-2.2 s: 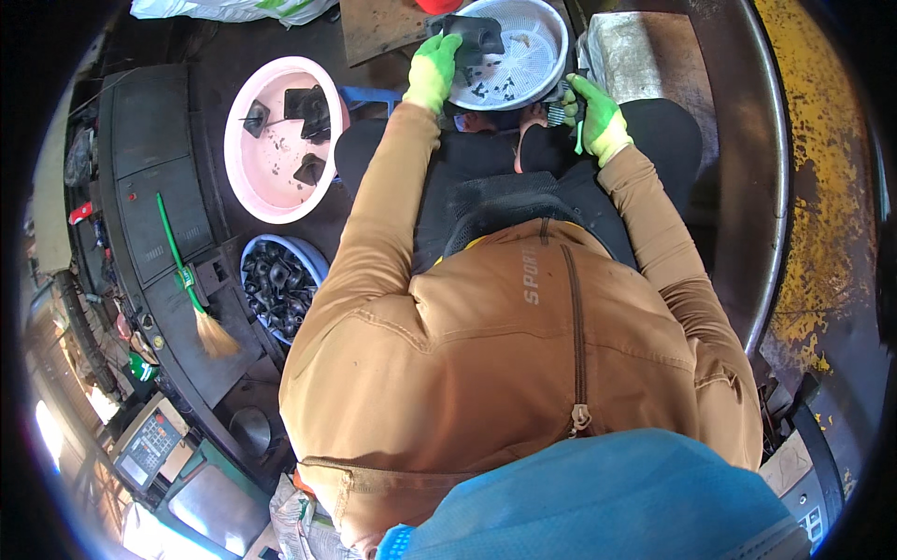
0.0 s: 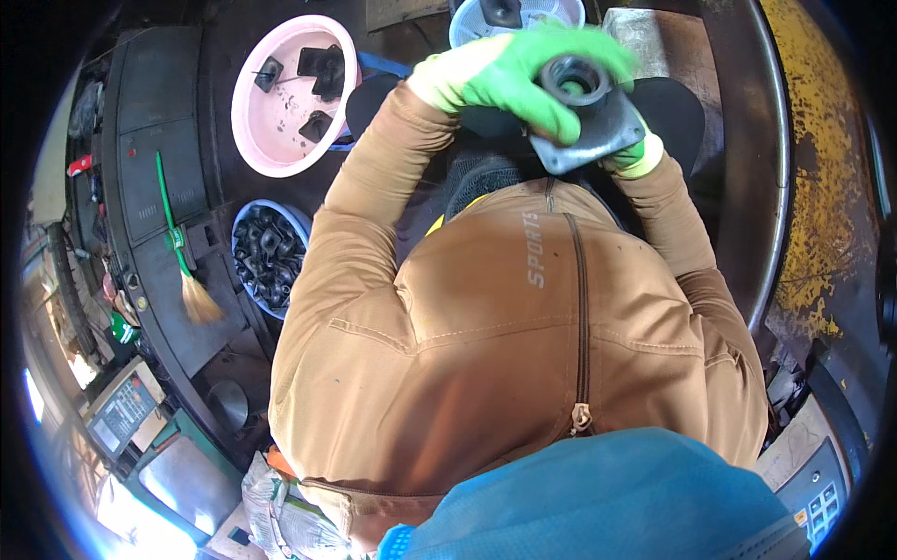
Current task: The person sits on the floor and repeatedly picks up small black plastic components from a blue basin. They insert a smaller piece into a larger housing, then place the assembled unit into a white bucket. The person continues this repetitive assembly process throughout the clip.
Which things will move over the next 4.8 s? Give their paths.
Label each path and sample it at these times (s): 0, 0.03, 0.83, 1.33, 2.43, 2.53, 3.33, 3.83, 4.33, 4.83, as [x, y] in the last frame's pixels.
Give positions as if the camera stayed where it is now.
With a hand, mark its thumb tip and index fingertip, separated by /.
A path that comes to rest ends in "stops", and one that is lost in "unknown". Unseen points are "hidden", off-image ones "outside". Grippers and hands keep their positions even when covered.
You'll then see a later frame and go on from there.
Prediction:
black plastic horn with square flange: [583, 109] [589, 94] [594, 99] [575, 133] [593, 106] [591, 110] [492, 9] [551, 48] [547, 54] [542, 78]
green and black trimming knife: hidden hidden hidden hidden hidden hidden [617, 85] [604, 83] [592, 103] [567, 62]
left hand: [570, 144]/[615, 98] [578, 124]/[609, 64] [606, 127]/[604, 67] [569, 173]/[609, 129] [607, 136]/[627, 81] [601, 147]/[628, 96] [556, 45]/outside [585, 69]/[560, 30] [567, 75]/[550, 38] [544, 103]/[539, 64]
right hand: [546, 125]/[538, 68] [547, 116]/[545, 60] [553, 126]/[553, 70] [562, 148]/[538, 102] [562, 135]/[551, 83] [564, 146]/[550, 89] [630, 41]/[594, 38] [597, 51]/[578, 46] [587, 53]/[570, 48] [581, 72]/[566, 46]

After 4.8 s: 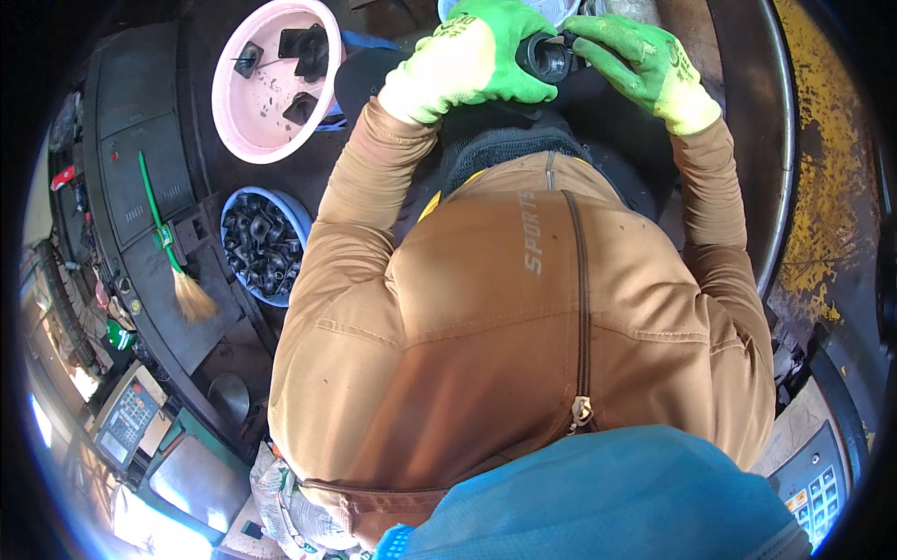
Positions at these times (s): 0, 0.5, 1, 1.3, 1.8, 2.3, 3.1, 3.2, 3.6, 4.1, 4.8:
black plastic horn with square flange: [547, 57] [549, 51] [549, 13] [546, 0] outside [550, 44] [536, 27] [537, 27] [537, 13] outside outside
green and black trimming knife: [572, 41] [570, 45] [563, 25] [555, 37] [596, 29] [577, 32] [565, 14] [566, 14] [560, 11] [558, 11] [605, 102]
left hand: [549, 83]/[543, 43] [555, 56]/[552, 32] [556, 11]/outside [543, 2]/outside outside [545, 78]/[546, 3] [540, 48]/outside [542, 45]/outside [539, 28]/outside [532, 7]/outside outside
right hand: [587, 51]/[571, 24] [584, 59]/[574, 34] [563, 37]/[557, 29] [548, 36]/[534, 47] outside [557, 43]/[545, 9] [583, 39]/[576, 17] [583, 40]/[574, 18] [562, 33]/[556, 16] [543, 33]/[536, 21] [625, 2]/[613, 19]

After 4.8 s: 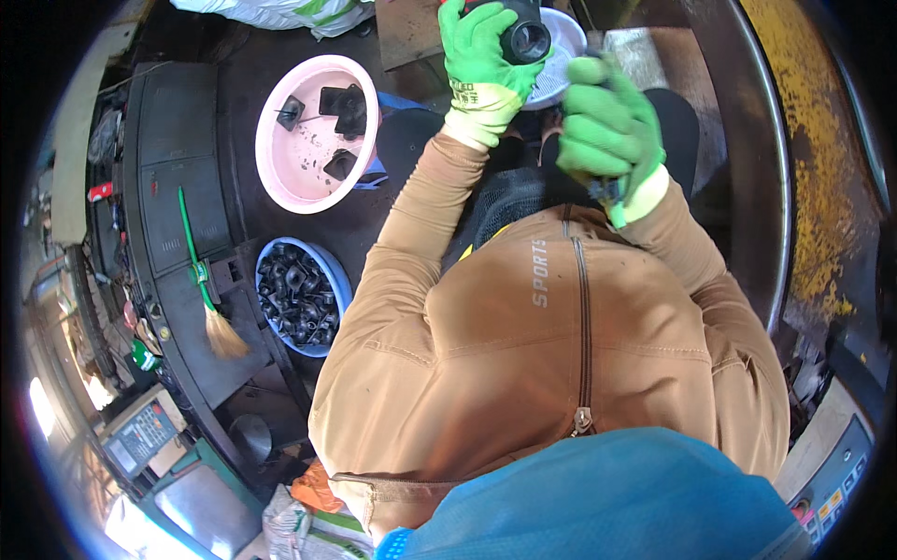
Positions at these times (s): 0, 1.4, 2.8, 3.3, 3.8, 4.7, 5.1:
black plastic horn with square flange: [520, 35] [353, 289] hidden hidden hidden hidden hidden
black plastic horn with square flange: [508, 44] [508, 44] [513, 45] [535, 50] [547, 71] [554, 88] [558, 80]
green and black trimming knife: [605, 147] hidden [604, 114] [605, 107] [595, 106] [575, 83] [576, 86]
left hand: [544, 55]/[515, 14] [356, 286]/[348, 292] [519, 49]/[517, 28] [515, 76]/[523, 60] [568, 94]/[542, 41] [577, 101]/[565, 73] [566, 83]/[564, 57]
right hand: [613, 56]/[603, 74] [573, 69]/[567, 75] [601, 86]/[587, 85] [599, 69]/[580, 74] [580, 77]/[569, 66] [589, 96]/[572, 69] [586, 100]/[575, 75]

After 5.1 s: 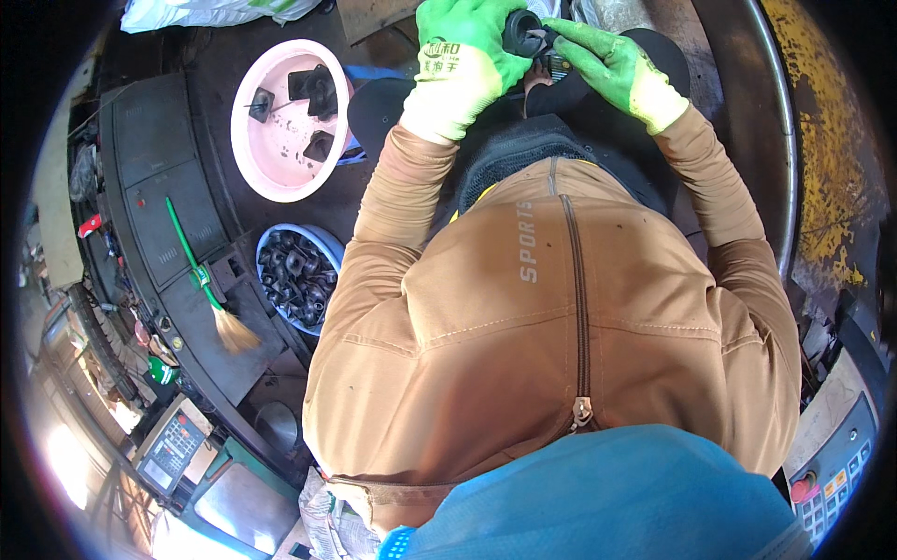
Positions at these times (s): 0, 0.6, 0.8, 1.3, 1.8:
black plastic horn with square flange: [524, 34] [518, 12] outside [555, 55] [501, 14]
green and black trimming knife: [549, 36] [557, 96] [584, 64] outside [548, 7]
left hand: [535, 35]/[529, 8] [516, 19]/outside [518, 5]/outside [555, 85]/[566, 10] [515, 26]/outside
right hand: [562, 51]/[548, 25] [530, 43]/[515, 64] outside/[551, 16] [574, 33]/[555, 21] [568, 24]/outside

